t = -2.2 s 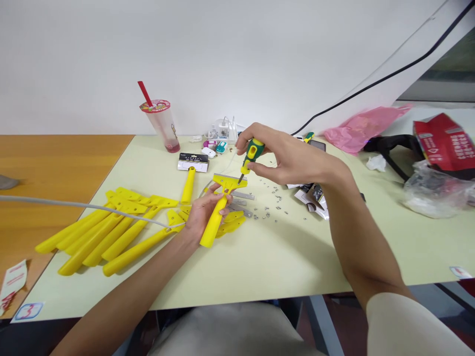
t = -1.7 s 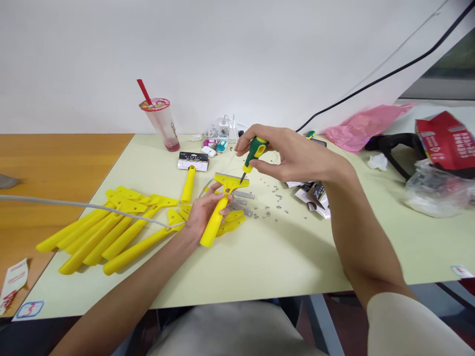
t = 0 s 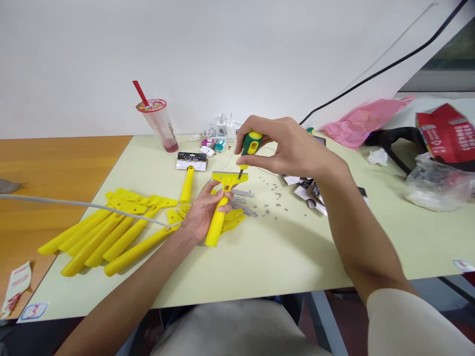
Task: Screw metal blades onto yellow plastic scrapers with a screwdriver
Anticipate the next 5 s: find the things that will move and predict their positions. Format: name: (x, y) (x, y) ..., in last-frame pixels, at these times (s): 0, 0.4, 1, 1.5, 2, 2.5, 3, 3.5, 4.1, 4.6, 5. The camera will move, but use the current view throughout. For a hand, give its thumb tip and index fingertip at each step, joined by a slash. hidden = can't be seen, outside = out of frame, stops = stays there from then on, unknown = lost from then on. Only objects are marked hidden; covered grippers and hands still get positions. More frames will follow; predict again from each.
green and yellow screwdriver: (249, 148) (252, 150) (250, 151) (248, 156) (250, 157) (250, 158) (246, 155) (248, 159) (254, 158) stops
right hand: (240, 161)/(237, 152) (245, 160)/(238, 150) (245, 164)/(236, 155) (243, 166)/(241, 161) (242, 168)/(245, 161) (242, 171)/(244, 157) (239, 166)/(234, 159) (240, 172)/(241, 163) (240, 165)/(254, 162) (248, 169)/(253, 160) (243, 169)/(261, 163)

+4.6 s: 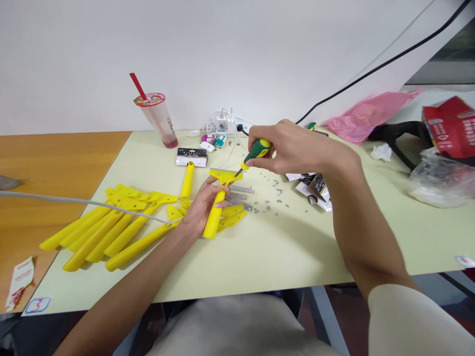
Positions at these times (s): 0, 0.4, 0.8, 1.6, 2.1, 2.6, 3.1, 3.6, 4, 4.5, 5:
green and yellow screwdriver: (255, 154) (258, 154) (260, 153) (253, 150) (258, 151) (261, 152) (269, 143) (314, 128) (433, 149) (345, 169) (378, 136)
yellow scraper with blade: (217, 203) (218, 203) (219, 202) (218, 201) (219, 202) (220, 203) (221, 203) (235, 193) (262, 162) (221, 99) (152, 96)
black and white cardboard sleeve: hidden hidden hidden hidden hidden hidden hidden hidden hidden (311, 175) (314, 151)
left hand: (225, 187)/(217, 176) (226, 188)/(219, 176) (228, 189)/(217, 178) (224, 186)/(213, 177) (226, 187)/(215, 178) (228, 188)/(217, 178) (231, 186)/(219, 176) (250, 175)/(234, 165) (293, 135)/(263, 119) (276, 50)/(255, 35) (195, 36)/(184, 12)
right hand: (249, 164)/(255, 155) (244, 165)/(263, 158) (241, 160)/(267, 157) (244, 157)/(255, 151) (240, 158)/(271, 150) (239, 156)/(276, 150) (248, 146)/(283, 144) (295, 127)/(319, 127) (441, 103)/(418, 129) (320, 174)/(335, 173) (334, 138)/(352, 140)

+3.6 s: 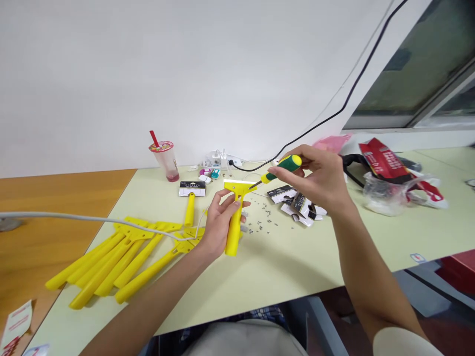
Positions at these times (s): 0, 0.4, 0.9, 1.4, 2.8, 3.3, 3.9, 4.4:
green and yellow screwdriver: (279, 170) (343, 179) (314, 192) (322, 170) (265, 202) (270, 204) (266, 206) (258, 214)
yellow scraper with blade: (235, 215) (253, 191) (231, 164) (196, 163) (238, 165) (238, 183) (240, 190) (240, 191)
black and white cardboard sleeve: hidden hidden (291, 198) (287, 180) (233, 181) (241, 176) (243, 165) (240, 158)
left hand: (245, 200)/(232, 193) (267, 176)/(250, 165) (253, 152)/(244, 139) (222, 145)/(215, 133) (249, 156)/(229, 153) (245, 170)/(235, 167) (247, 162)/(230, 167) (233, 144)/(233, 155)
right hand: (269, 171)/(283, 169) (334, 158)/(335, 168) (297, 197)/(309, 195) (297, 173)/(309, 173) (249, 198)/(251, 200) (257, 193)/(258, 195) (253, 193)/(249, 188) (243, 206)/(238, 206)

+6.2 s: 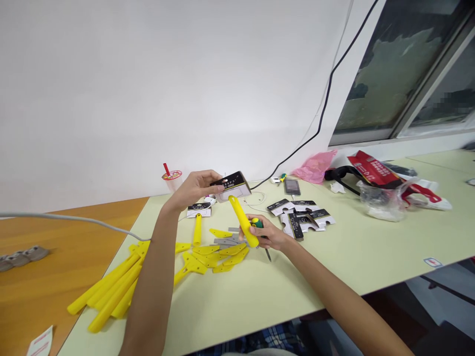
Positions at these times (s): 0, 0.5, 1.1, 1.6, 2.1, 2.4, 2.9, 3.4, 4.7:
green and yellow screwdriver: (260, 231) (262, 223) (260, 224) (263, 240) (235, 233) (223, 229) (231, 215) (247, 204) (224, 227)
yellow scraper with blade: (240, 212) (232, 210) (234, 212) (240, 223) (215, 219) (207, 221) (210, 223) stops
black and white cardboard sleeve: (231, 186) (214, 199) (218, 199) (229, 213) (212, 200) (209, 202) (212, 209) (210, 206) (210, 206)
yellow plastic scraper body: (182, 274) (182, 274) (182, 274) hidden hidden hidden hidden (182, 273) (239, 323)
left hand: (227, 188)/(224, 185) (213, 193)/(212, 196) (223, 194)/(221, 191) (230, 210)/(233, 209) (211, 197)/(217, 194) (206, 199)/(214, 195) (215, 201)/(217, 201) (191, 261)/(199, 259) (230, 305)/(236, 301)
right hand: (248, 230)/(244, 230) (240, 230)/(245, 221) (240, 224)/(242, 219) (238, 224)/(239, 229) (216, 235)/(223, 236) (206, 241)/(218, 237) (224, 227)/(222, 225) (250, 216)/(249, 212) (222, 237)/(224, 230)

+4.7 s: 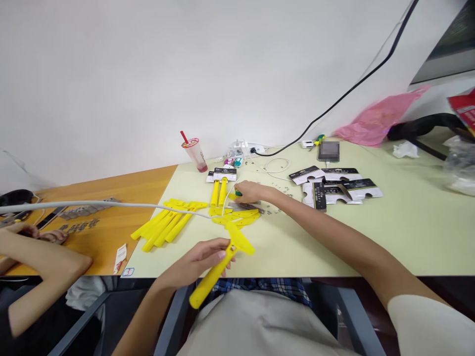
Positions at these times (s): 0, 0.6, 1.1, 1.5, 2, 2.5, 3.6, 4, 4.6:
green and yellow screwdriver: (238, 193) (260, 171) (267, 172) (262, 183) (255, 174) (254, 178) (251, 180) (249, 182) (254, 186)
yellow plastic scraper body: (219, 267) (235, 195) (233, 199) (235, 206) stops
yellow plastic clamp plate: (234, 197) (249, 175) (255, 184) (254, 199) stops
left hand: (227, 254)/(236, 252) (237, 189)/(237, 186) (238, 195)/(241, 195) (247, 200)/(249, 212) (249, 204)/(249, 212) (250, 206)/(250, 213) (248, 203)/(249, 212) (247, 199)/(246, 211) (243, 197)/(243, 208)
right hand: (236, 201)/(239, 195) (258, 180)/(260, 177) (261, 188)/(267, 186) (258, 202)/(263, 196) (246, 189)/(249, 188) (245, 190)/(242, 190) (244, 190)/(239, 190) (241, 193)/(240, 192) (247, 198)/(258, 193)

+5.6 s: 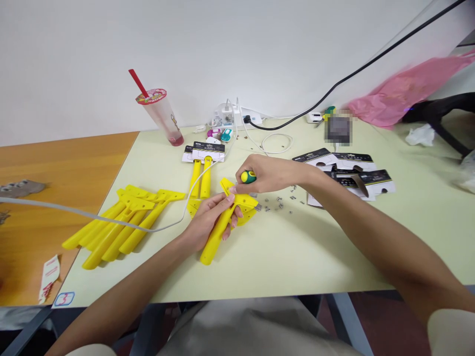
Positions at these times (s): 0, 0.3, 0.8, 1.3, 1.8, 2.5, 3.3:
green and yellow screwdriver: (248, 177) (247, 177) (257, 167) (254, 176) (260, 161) (254, 172) (254, 172)
yellow plastic clamp plate: (242, 199) (241, 199) (234, 191) (232, 191) (237, 195) (244, 204) (244, 204)
grey metal blade: (256, 186) (256, 186) (256, 186) (251, 186) (247, 173) (238, 186) (240, 185)
left hand: (236, 194)/(235, 205) (237, 195)/(236, 208) (233, 194)/(231, 205) (234, 193)/(228, 205) (237, 198)/(234, 209) (241, 206)/(241, 214) (242, 207)/(242, 215)
right hand: (235, 192)/(252, 190) (234, 193)/(250, 191) (247, 182)/(256, 177) (250, 190)/(257, 185) (245, 180)/(254, 177) (239, 191)/(252, 189) (238, 189)/(252, 188)

